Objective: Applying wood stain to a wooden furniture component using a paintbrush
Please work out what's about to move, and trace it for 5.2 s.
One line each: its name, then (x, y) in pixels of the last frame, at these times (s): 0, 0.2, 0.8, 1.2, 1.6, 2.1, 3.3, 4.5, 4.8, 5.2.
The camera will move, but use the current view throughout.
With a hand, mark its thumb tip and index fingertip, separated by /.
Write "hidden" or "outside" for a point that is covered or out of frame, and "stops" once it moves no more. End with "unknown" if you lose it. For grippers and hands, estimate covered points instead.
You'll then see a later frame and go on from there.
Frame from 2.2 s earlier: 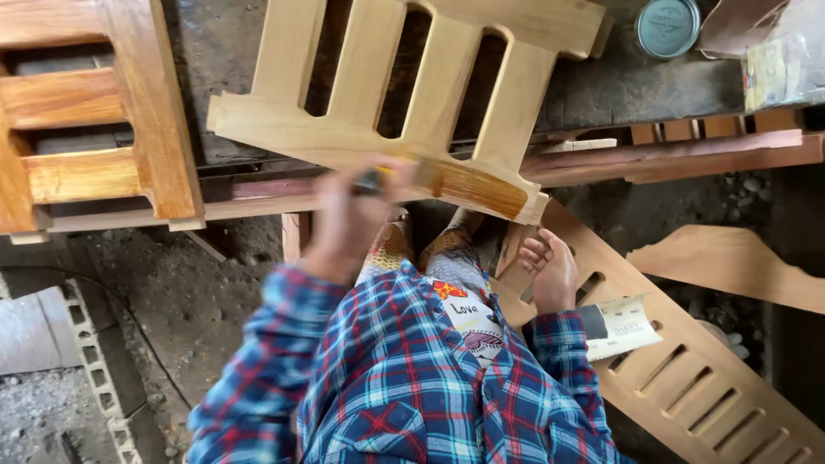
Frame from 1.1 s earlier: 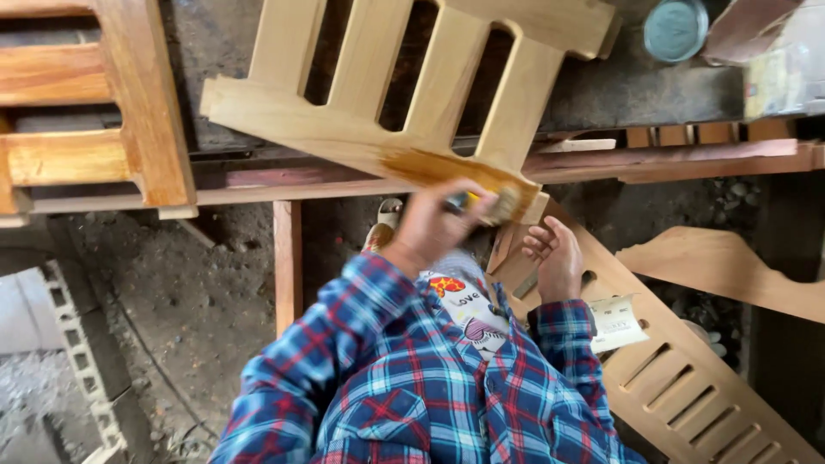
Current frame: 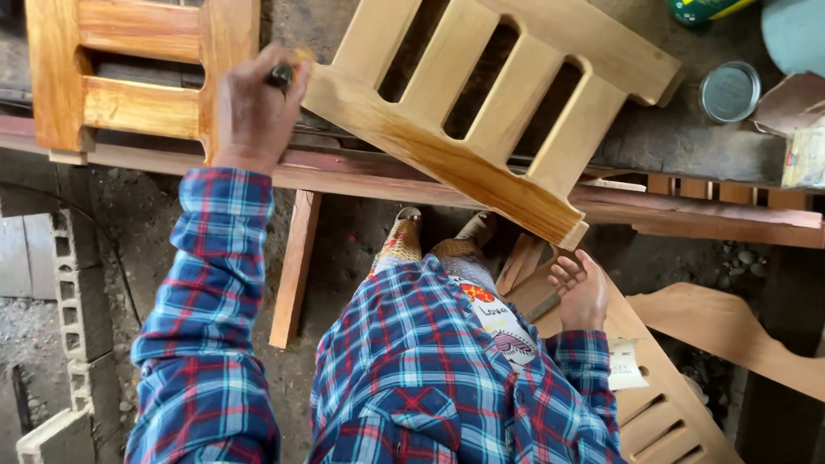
paintbrush with yellow and black handle: (291, 67) (329, 95) (335, 118) (353, 122) (351, 142) (362, 116) (574, 240) (499, 216) (347, 114) (422, 35)
left hand: (305, 62)/(297, 73) (337, 104)/(323, 97) (341, 99)/(341, 104) (380, 141)/(374, 146) (351, 123)/(366, 128) (372, 129)/(369, 141) (578, 256)/(588, 254) (505, 225)/(501, 218) (331, 88)/(330, 95) (425, 63)/(440, 34)
right hand: (589, 260)/(578, 252) (580, 258)/(570, 251) (571, 258)/(565, 253) (565, 271)/(569, 260) (557, 274)/(563, 264) (548, 280)/(552, 275) (551, 336)/(553, 329) (564, 313)/(568, 305) (535, 303)/(542, 295) (510, 297)/(518, 290)

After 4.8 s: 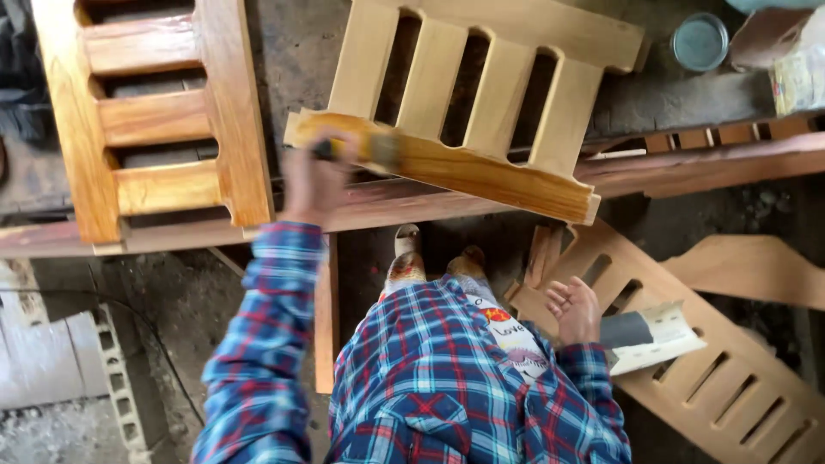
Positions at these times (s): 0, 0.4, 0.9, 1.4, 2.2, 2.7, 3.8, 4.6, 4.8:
paintbrush with yellow and black handle: (355, 148) (409, 62) (428, 105) (441, 29) (461, 21) (436, 102) (422, 33) (419, 52) (410, 95)
left hand: (336, 129)/(336, 136) (417, 85)/(425, 57) (424, 131)/(431, 120) (441, 54)/(444, 43) (464, 37)/(479, 24) (433, 113)/(436, 116) (427, 51)/(430, 46) (424, 73)/(426, 63) (412, 108)/(422, 102)
right hand: (570, 287)/(574, 278) (544, 286)/(549, 278) (536, 314)/(540, 308) (543, 284)/(548, 280) (552, 280)/(548, 275) (548, 284)/(550, 279) (544, 287)/(545, 301) (537, 297)/(538, 297) (536, 293)/(537, 291)

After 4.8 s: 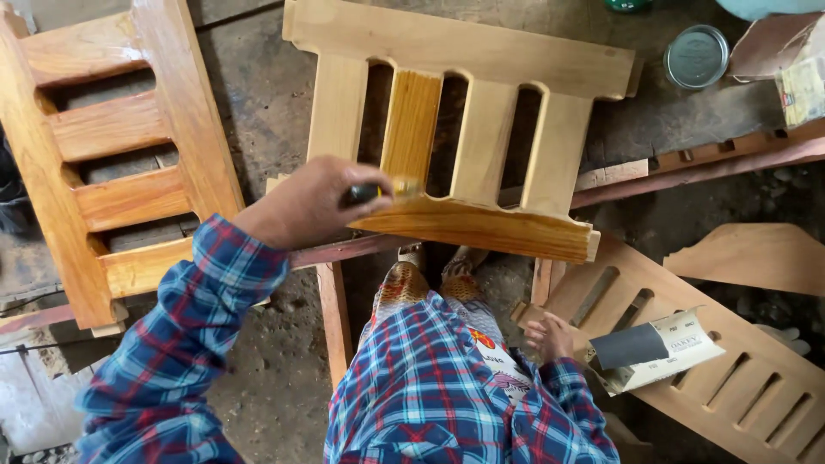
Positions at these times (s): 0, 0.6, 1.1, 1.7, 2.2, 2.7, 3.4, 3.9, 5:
paintbrush with yellow and black handle: (382, 191) (399, 189) (405, 115) (395, 97) (387, 226) (427, 100) (455, 206) (446, 188) (458, 115)
left hand: (386, 206)/(395, 195) (405, 203)/(407, 200) (408, 142)/(408, 136) (402, 117)/(402, 115) (392, 246)/(399, 236) (428, 123)/(426, 110) (459, 197)/(446, 204) (457, 206)/(443, 215) (475, 116)/(471, 115)
right hand: (544, 316)/(546, 313) (542, 314)/(545, 309) (547, 309)/(549, 302) (551, 314)/(551, 310) (540, 305)/(542, 298) (543, 315)/(547, 309) (554, 321)/(555, 315) (561, 320)/(563, 315) (582, 309)/(580, 303)

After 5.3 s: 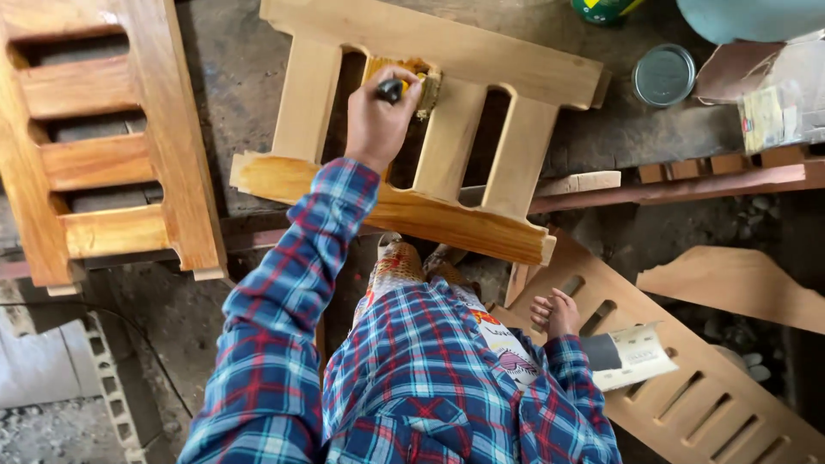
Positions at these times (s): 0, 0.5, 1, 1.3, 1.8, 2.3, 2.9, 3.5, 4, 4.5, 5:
paintbrush with yellow and black handle: (407, 90) (361, 148) (381, 118) (355, 148) (363, 191) (435, 162) (442, 210) (461, 128) (449, 76) (411, 202) (427, 104)
left hand: (419, 86)/(414, 88) (376, 143)/(368, 138) (395, 117)/(390, 112) (364, 143)/(360, 134) (372, 189)/(367, 183) (437, 179)/(438, 172) (440, 226)/(453, 234) (466, 143)/(489, 131) (445, 95)/(457, 84) (400, 218)/(420, 212) (425, 124)/(435, 118)
right hand: (550, 300)/(555, 291) (554, 278)/(547, 269) (561, 288)/(553, 280) (549, 277)/(543, 271) (545, 282)/(538, 275) (550, 295)/(543, 285) (545, 307)/(540, 302) (546, 310)/(543, 306) (539, 292)/(537, 285) (535, 292)/(532, 287) (542, 298)/(538, 293)

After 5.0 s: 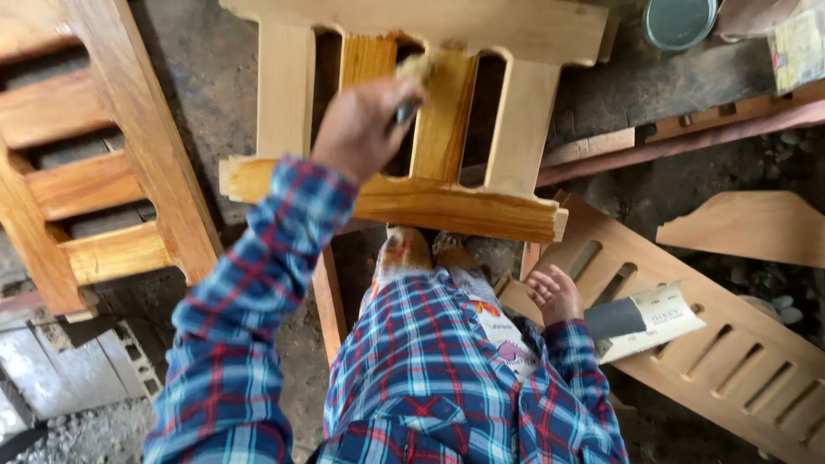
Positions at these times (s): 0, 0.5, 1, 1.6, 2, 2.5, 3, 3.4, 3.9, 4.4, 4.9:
paintbrush with yellow and black handle: (410, 90) (424, 166) (447, 129) (503, 41) (541, 134) (531, 152) (531, 157) (546, 76) (497, 172) (492, 163) (488, 124)
left hand: (411, 112)/(421, 105) (423, 193)/(439, 176) (434, 155)/(451, 150) (514, 50)/(496, 36) (535, 149)/(550, 160) (525, 164)/(549, 148) (518, 172)/(544, 165) (536, 97)/(554, 80) (497, 185)/(512, 176) (493, 183)/(513, 171) (492, 141)/(502, 135)

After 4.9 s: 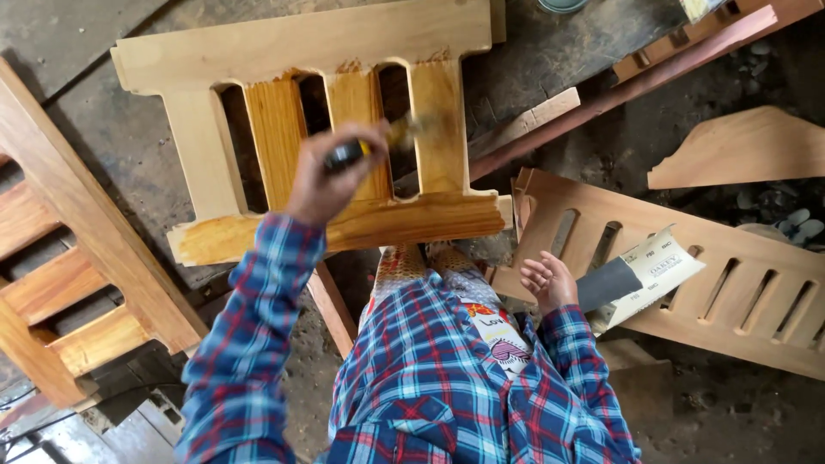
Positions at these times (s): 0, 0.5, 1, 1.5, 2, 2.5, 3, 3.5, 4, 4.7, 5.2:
paintbrush with yellow and black handle: (379, 142) (410, 65) (505, 96) (509, 148) (530, 130) (532, 114) (534, 99) (516, 155) (462, 54) (327, 58) (342, 92)
left hand: (391, 156)/(392, 149) (417, 78)/(419, 71) (504, 123)/(502, 102) (533, 151)/(525, 104) (556, 116)/(556, 100) unknown
right hand: (546, 260)/(543, 254) (540, 250)/(532, 243) (537, 249)/(525, 237) (518, 232)/(505, 223) (519, 239)/(507, 230) (523, 246)/(512, 238) (517, 243)/(508, 234) (513, 245)/(505, 236) (512, 238)/(505, 230) (515, 242)/(504, 241) (518, 247)/(503, 243)

